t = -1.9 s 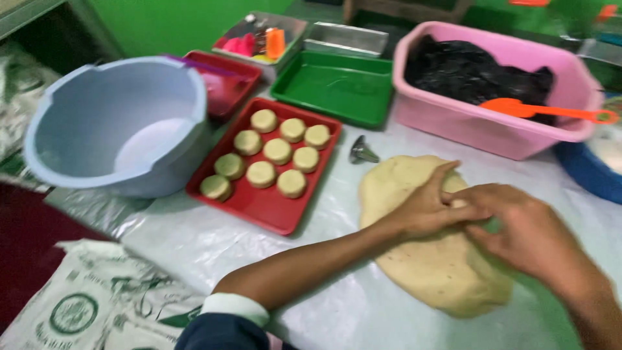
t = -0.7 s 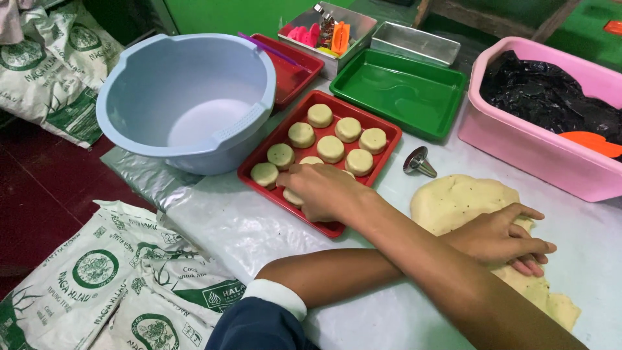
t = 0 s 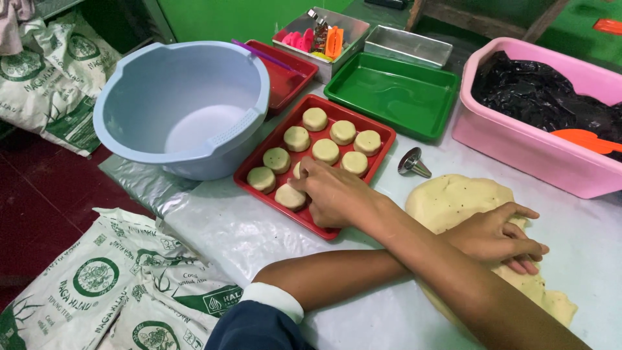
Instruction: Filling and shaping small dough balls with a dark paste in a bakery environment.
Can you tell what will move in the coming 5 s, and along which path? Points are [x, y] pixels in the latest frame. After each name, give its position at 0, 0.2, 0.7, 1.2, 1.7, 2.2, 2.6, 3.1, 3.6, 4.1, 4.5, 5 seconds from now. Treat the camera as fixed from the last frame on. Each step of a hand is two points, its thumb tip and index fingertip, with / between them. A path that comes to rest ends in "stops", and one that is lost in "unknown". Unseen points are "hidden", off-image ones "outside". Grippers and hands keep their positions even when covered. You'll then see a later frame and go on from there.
large slab of dough: [481, 251] [481, 251] [481, 251] [532, 266] [517, 263] [519, 265] [521, 268] [519, 266] [523, 260] [514, 254] [508, 254] [502, 257]
small lump of dough: hidden hidden hidden hidden hidden [605, 347] [605, 338] [598, 342] [606, 291] [592, 260] outside [614, 327]
left hand: [540, 251]/[534, 221] [544, 254]/[541, 226] [560, 253]/[568, 238] outside outside/[597, 307] outside/[598, 330] outside/[584, 318] outside/[616, 299] [621, 330]/outside [596, 294]/[604, 261] [567, 269]/[596, 240] [546, 265]/[593, 264]
right hand: [320, 202]/[292, 184] [336, 196]/[303, 171] [604, 295]/[597, 253] outside/[592, 304] outside/[596, 324] outside/[604, 347] outside/[620, 343] outside/[594, 342] [606, 295]/outside [590, 255]/[588, 276] outside [599, 327]/[585, 302]

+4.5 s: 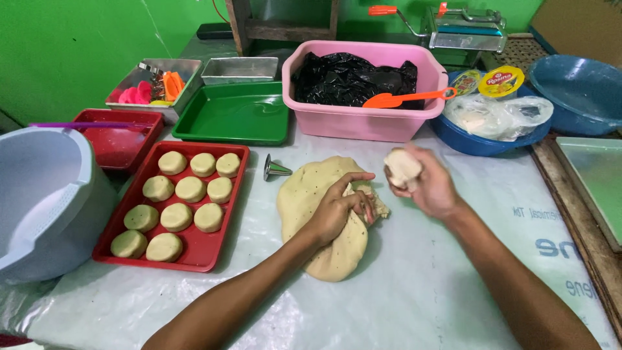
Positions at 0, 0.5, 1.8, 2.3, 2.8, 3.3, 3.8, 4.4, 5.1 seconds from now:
large slab of dough: [327, 216] [326, 220] [335, 194] [343, 188] [340, 190] [341, 190] [337, 188] [337, 191] [337, 195]
small lump of dough: [402, 168] [380, 240] [396, 173] [397, 162] [411, 157] [413, 176] [401, 204] [410, 209] [420, 171]
left hand: [361, 209]/[374, 177] [353, 212]/[380, 195] [326, 214]/[329, 200] [328, 184]/[337, 137] [388, 219]/[365, 156] [390, 204]/[359, 166] [384, 176]/[371, 151] [394, 190]/[384, 181] [368, 171]/[378, 154]
right hand: [412, 143]/[392, 159] [373, 245]/[361, 231] [360, 183]/[369, 172] [366, 165]/[373, 153] [390, 155]/[387, 152] [399, 186]/[392, 183] [384, 217]/[406, 216] [403, 212]/[420, 220] [401, 160]/[392, 143]

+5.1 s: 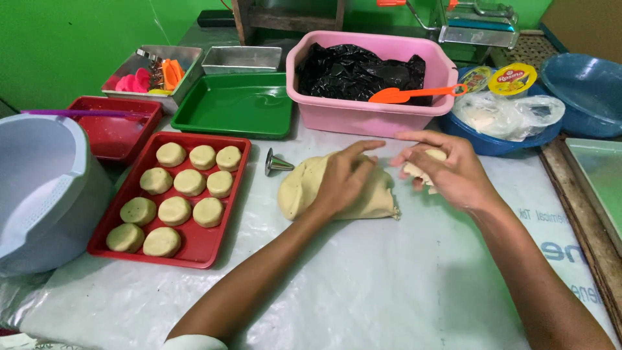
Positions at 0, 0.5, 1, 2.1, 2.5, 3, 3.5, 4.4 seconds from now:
large slab of dough: [338, 188] [333, 189] [328, 187] [352, 189] [359, 197] stops
small lump of dough: [425, 165] [412, 168] [370, 187] [385, 180] [399, 180] stops
left hand: [371, 165]/[382, 147] [351, 164]/[357, 150] [318, 202]/[280, 186] [349, 166]/[306, 145] [366, 180]/[356, 158] [345, 156]/[330, 129] [392, 212]/[356, 149] [349, 229]/[355, 170]
right hand: [406, 154]/[398, 136] [391, 156]/[398, 185] [355, 179]/[340, 172] [369, 182]/[358, 181] [379, 172]/[372, 173] [377, 175]/[369, 179] [383, 171]/[374, 171] [386, 173]/[379, 175]

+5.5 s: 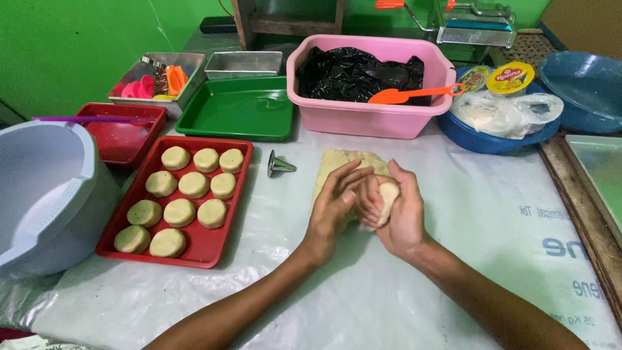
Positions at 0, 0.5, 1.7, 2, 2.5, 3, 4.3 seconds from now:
large slab of dough: [348, 180] [348, 180] [352, 187] [352, 190] stops
small lump of dough: [387, 199] [333, 198] [350, 200] [346, 197] [347, 187] [348, 185] [344, 195]
left hand: [353, 195]/[359, 160] [349, 185]/[355, 187] [369, 194]/[359, 205] [368, 192]/[358, 205] [380, 204]/[368, 172] [354, 191]/[369, 172] [368, 186]/[341, 214]
right hand: [397, 160]/[382, 207] [331, 214]/[334, 155] [396, 224]/[404, 228] [407, 230]/[420, 243] [380, 211]/[372, 213] [376, 206]/[365, 170] [384, 205]/[372, 181]

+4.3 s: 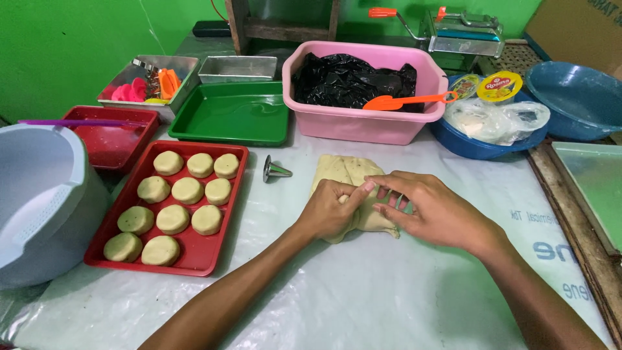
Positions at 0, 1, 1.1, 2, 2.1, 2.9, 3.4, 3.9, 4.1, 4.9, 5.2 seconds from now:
small lump of dough: [344, 198] [339, 194] [338, 194] [339, 209] [340, 210] [337, 188] stops
left hand: [368, 190]/[341, 218] [358, 181]/[358, 200] [359, 181]/[360, 200] [350, 180]/[365, 193] [358, 187]/[367, 193] [358, 193]/[363, 179] [355, 189]/[360, 177] [359, 190]/[358, 192] [362, 190]/[355, 200] stops
right hand: [384, 209]/[371, 184] [386, 237]/[399, 218] [385, 228]/[394, 218] [398, 200]/[373, 174] [392, 208]/[366, 182] [395, 213]/[387, 212] [385, 222]/[393, 191] [384, 221]/[395, 210] [389, 240]/[390, 211] [386, 243]/[390, 208] [395, 235]/[392, 211]

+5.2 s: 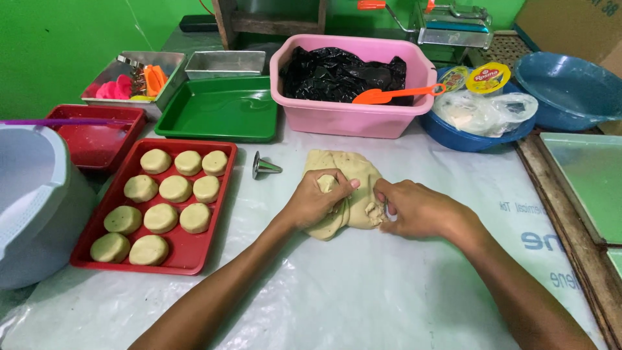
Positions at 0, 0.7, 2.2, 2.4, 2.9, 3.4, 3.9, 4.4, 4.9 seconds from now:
left hand: [357, 186]/[349, 197] [356, 187]/[349, 197] [324, 160]/[352, 193] [353, 187]/[350, 191] [348, 186]/[349, 198] [342, 187]/[347, 194] [341, 191]/[348, 192] [353, 191]/[348, 193] [336, 187]/[346, 177]
right hand: [388, 229]/[385, 206] [383, 231]/[396, 225] [366, 191]/[350, 182] [358, 190]/[340, 170] [363, 194]/[357, 179] [379, 209]/[374, 202] [377, 217]/[379, 207] [379, 208]/[378, 196] [384, 201]/[381, 190]

